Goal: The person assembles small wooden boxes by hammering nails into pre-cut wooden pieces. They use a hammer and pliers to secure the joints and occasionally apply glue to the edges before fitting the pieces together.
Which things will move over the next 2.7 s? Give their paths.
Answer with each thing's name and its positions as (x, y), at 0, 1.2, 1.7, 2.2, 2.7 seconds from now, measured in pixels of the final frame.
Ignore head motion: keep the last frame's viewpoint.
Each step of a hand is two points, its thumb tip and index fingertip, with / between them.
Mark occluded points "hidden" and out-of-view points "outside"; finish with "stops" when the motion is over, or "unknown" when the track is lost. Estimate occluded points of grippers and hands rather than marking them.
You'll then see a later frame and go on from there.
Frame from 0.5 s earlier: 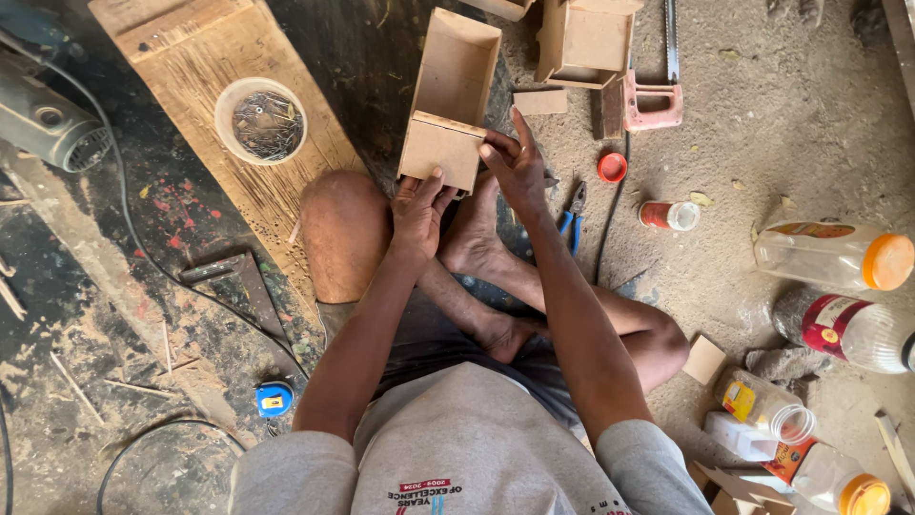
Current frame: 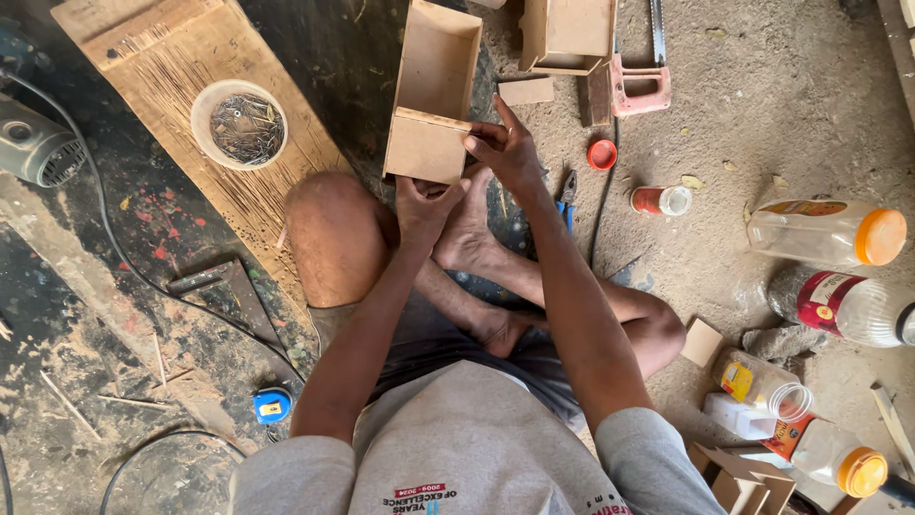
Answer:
left hand: (464, 182)/(425, 155) (434, 162)/(433, 155) (385, 137)/(414, 140) (391, 130)/(414, 134) (410, 128)/(419, 134)
right hand: (467, 140)/(497, 95) (464, 139)/(484, 90) (464, 143)/(483, 97) (465, 149)/(482, 103) (433, 123)/(452, 81)

